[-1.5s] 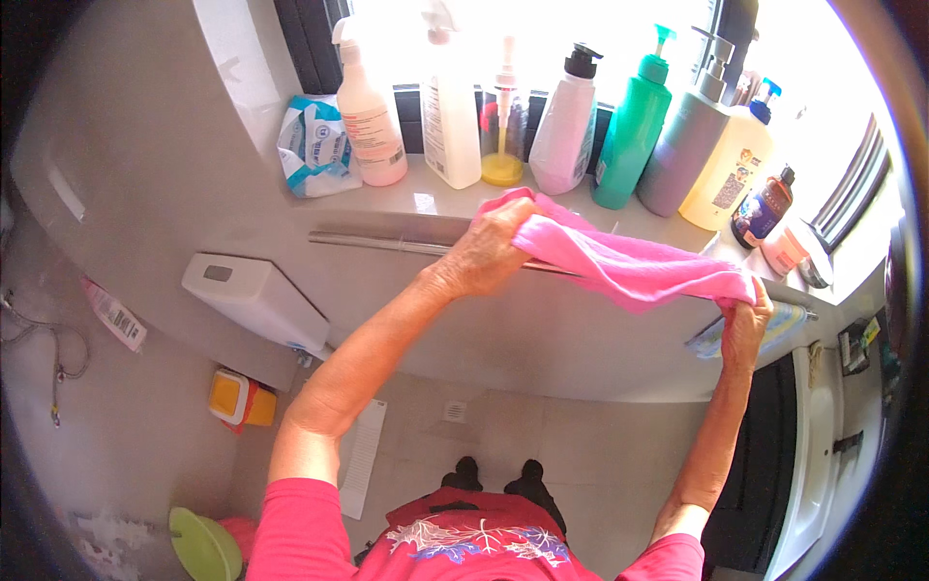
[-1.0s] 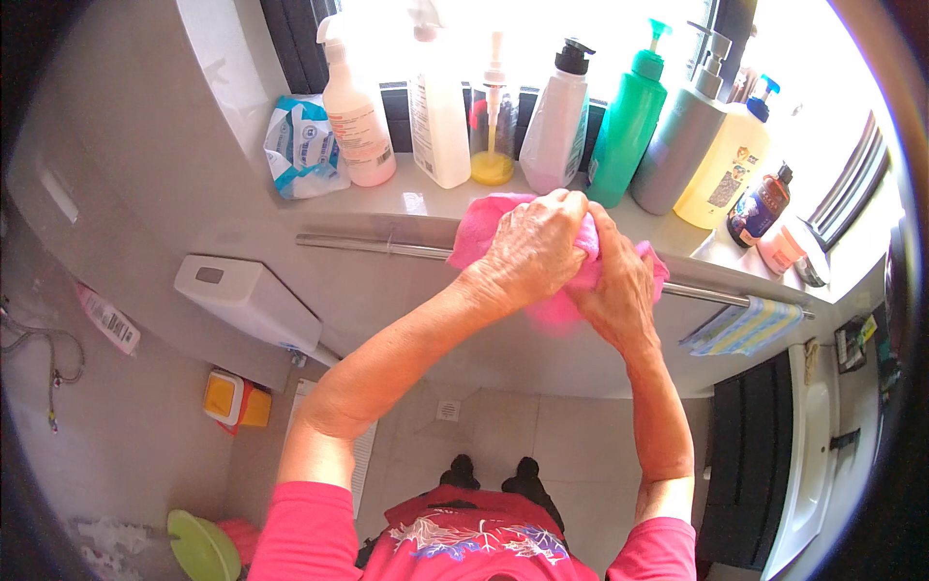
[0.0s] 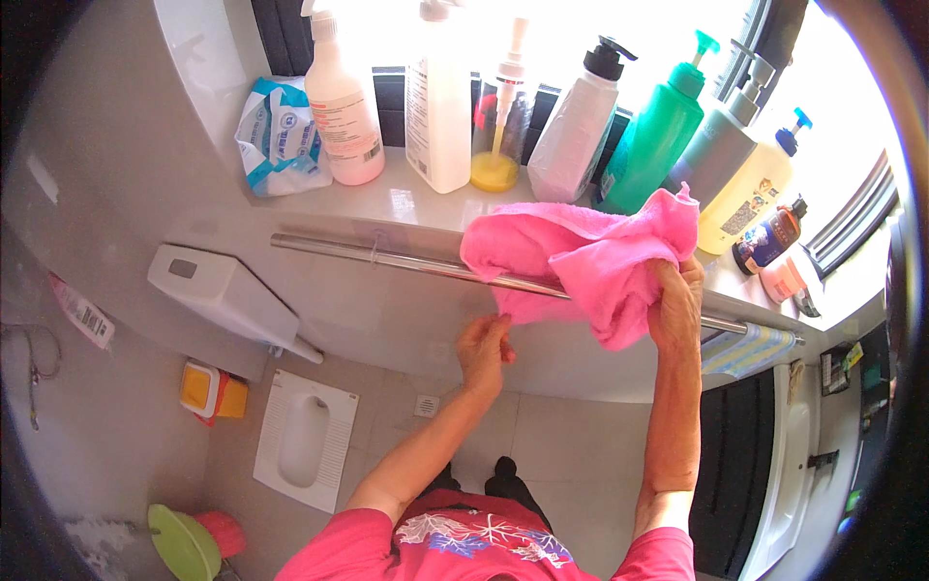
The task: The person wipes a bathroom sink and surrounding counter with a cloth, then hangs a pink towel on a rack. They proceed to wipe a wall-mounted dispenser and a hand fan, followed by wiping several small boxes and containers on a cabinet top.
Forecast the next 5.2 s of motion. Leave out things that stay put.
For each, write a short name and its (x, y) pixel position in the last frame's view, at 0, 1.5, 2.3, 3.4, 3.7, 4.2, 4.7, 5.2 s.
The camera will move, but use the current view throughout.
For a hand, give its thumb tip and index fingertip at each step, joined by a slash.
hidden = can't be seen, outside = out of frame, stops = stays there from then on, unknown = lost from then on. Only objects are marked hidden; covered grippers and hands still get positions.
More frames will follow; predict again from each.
pink towel: (584, 261) (481, 333) (526, 329) (545, 310) stops
beige cleaning cloth: hidden (795, 378) (795, 378) (795, 378) (795, 378) (795, 378) (788, 372) (791, 351)
left hand: (506, 315)/(503, 324) (374, 268)/(377, 255) (404, 264)/(395, 264) (380, 282)/(352, 274) (446, 352)/(431, 343) (611, 430)/(604, 412) (657, 454)/(644, 442) (668, 455)/(658, 442)
right hand: (652, 248)/(645, 230) (603, 408)/(595, 373) (684, 284)/(676, 300) (766, 335)/(772, 334) (768, 385)/(769, 384) (764, 417)/(775, 411) (782, 373)/(788, 364) (785, 348)/(797, 345)

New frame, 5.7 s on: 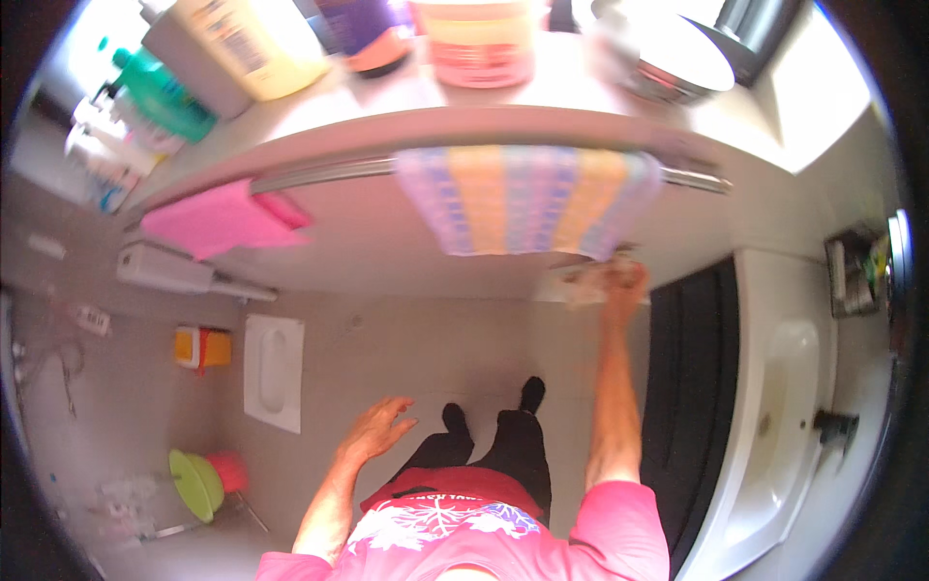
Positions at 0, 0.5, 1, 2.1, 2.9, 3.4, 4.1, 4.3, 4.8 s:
beige cleaning cloth: (598, 279) (578, 253) (405, 232) (413, 237) (342, 246) (335, 261) (347, 238) (445, 233) (408, 249)
left hand: (412, 422)/(407, 405) (377, 452)/(371, 436) (360, 451)/(354, 438) (433, 457)/(423, 448) (354, 445)/(346, 438) (405, 462)/(398, 458) (346, 450)/(340, 444) (351, 445)/(344, 439) (375, 459)/(368, 452)
right hand: (617, 266)/(630, 261) (597, 240)/(611, 237) (409, 249)/(423, 215) (410, 260)/(396, 244) (337, 256)/(332, 236) (358, 282)/(344, 272) (354, 248)/(347, 236) (438, 246)/(441, 242) (410, 260)/(408, 243)

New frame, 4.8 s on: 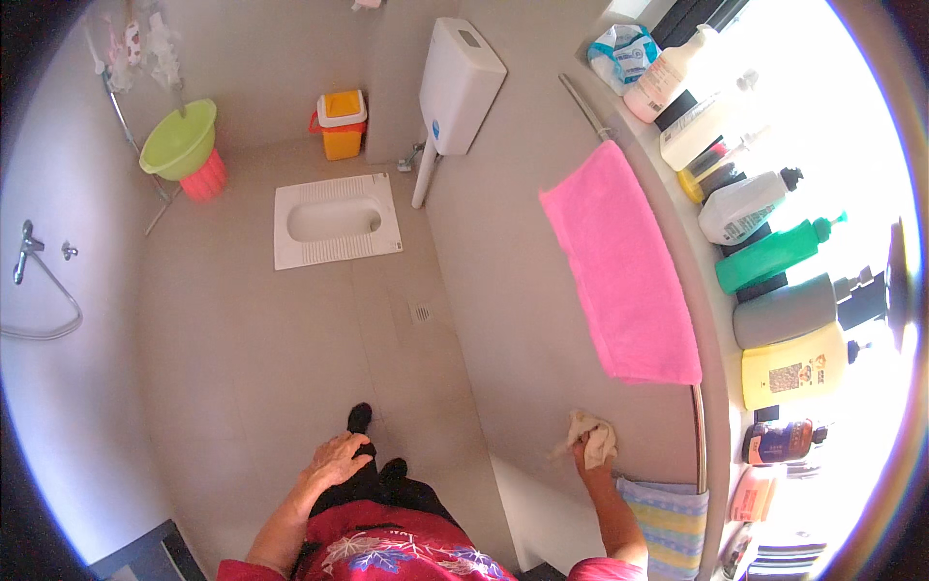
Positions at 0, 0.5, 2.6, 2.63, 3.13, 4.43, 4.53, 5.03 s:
beige cleaning cloth: (591, 436) (550, 278) (570, 20) (572, 14) (576, 1) (521, 12) (515, 21) outside
left hand: (369, 458)/(365, 441) (328, 375)/(325, 360) (603, 56)/(593, 19) (606, 50)/(599, 13) (605, 31)/outside (541, 7)/outside (536, 17)/(520, 1) outside
right hand: (576, 433)/(586, 424) (541, 275)/(547, 267) (547, 153)/(556, 141) (544, 155)/(553, 143) (542, 156)/(545, 151) (540, 149)/(544, 146) (538, 152)/(543, 148) (543, 157)/(547, 152)

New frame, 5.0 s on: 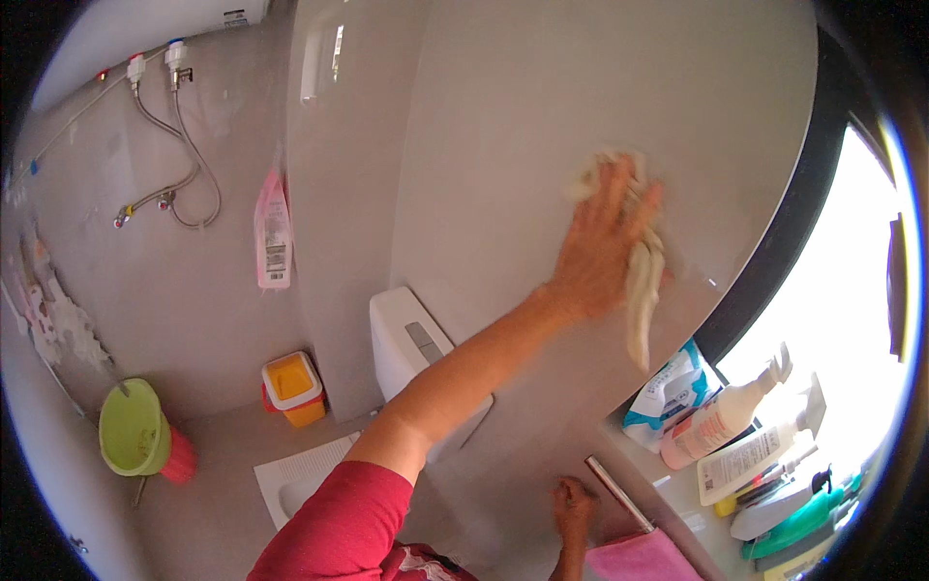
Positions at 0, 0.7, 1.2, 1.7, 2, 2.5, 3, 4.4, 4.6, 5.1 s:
beige cleaning cloth: (630, 240) (467, 324) (491, 392) (420, 291) (390, 297) (392, 342) (455, 416) (409, 439) (418, 413) (475, 403)
left hand: (660, 272)/(649, 185) (481, 313)/(452, 298) (519, 399)/(502, 363) (419, 302)/(425, 277) (417, 302)/(410, 294) (420, 353)/(412, 330) (479, 441)/(478, 416) (419, 427)/(421, 424) (443, 415)/(431, 397) (465, 439)/(479, 425)

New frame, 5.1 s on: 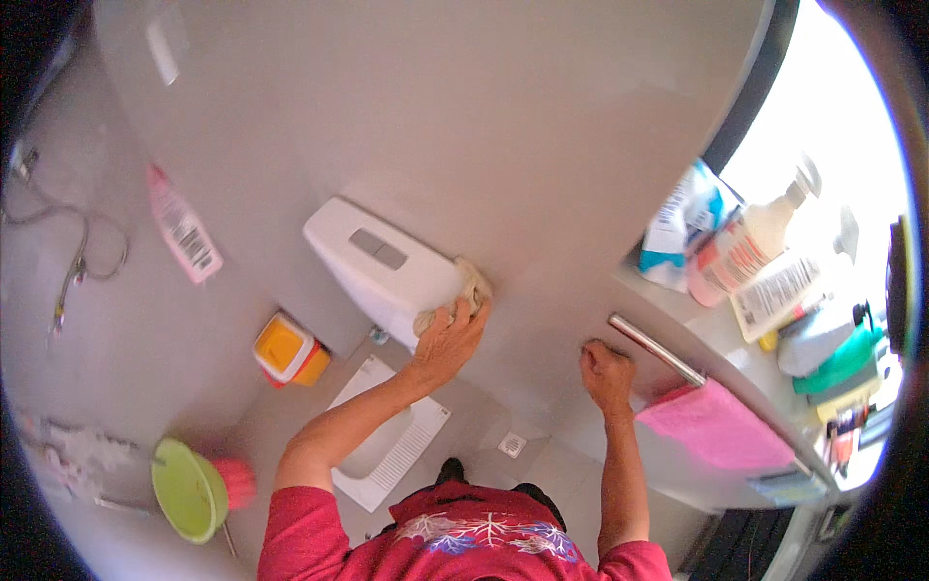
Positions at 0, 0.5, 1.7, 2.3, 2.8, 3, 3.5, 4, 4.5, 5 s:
beige cleaning cloth: (462, 290) (456, 334) outside outside outside outside hidden hidden hidden hidden
left hand: (467, 334)/(476, 313) (454, 361)/(460, 343) outside/(602, 579) outside outside outside unknown
right hand: (586, 354)/(589, 353) (578, 432)/(579, 430) outside outside outside outside unknown

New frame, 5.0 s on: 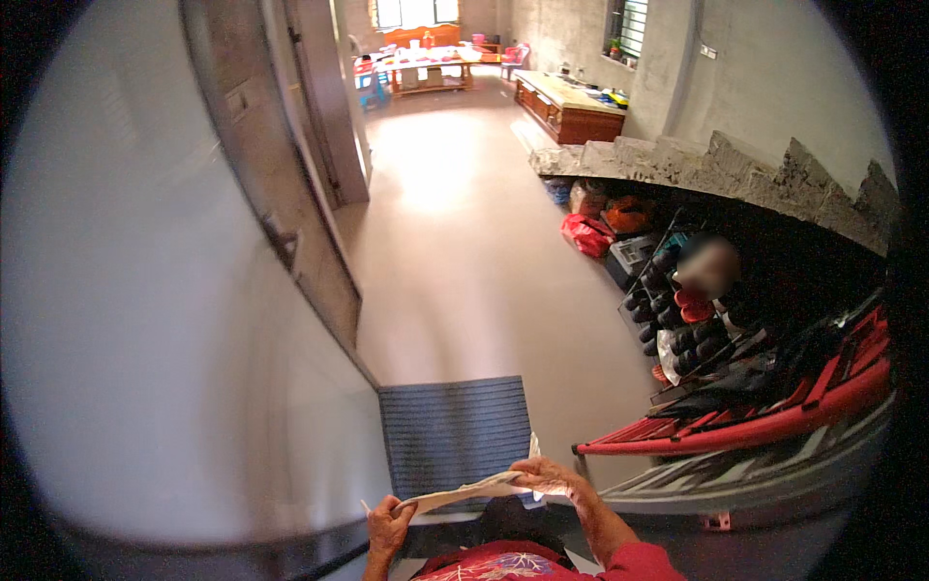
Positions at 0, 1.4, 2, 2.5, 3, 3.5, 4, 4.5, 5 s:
beige cleaning cloth: (464, 491) (456, 165) (382, 131) (340, 128) (280, 151) (241, 171) (173, 190) (133, 212) (114, 232)
left hand: (415, 504)/(402, 510) (413, 161)/(413, 165) (383, 126)/(384, 129) (330, 128)/(331, 133) (261, 169)/(260, 174) (232, 181)/(230, 188) (175, 189)/(172, 194) (132, 214)/(130, 216) (108, 240)/(108, 243)
right hand: (511, 481)/(509, 479) (510, 161)/(508, 158) (387, 123)/(379, 126) (341, 120)/(337, 121) (289, 134)/(285, 137) (247, 157)/(243, 157) (174, 188)/(171, 190) (138, 212)/(133, 208) (114, 227)/(112, 230)

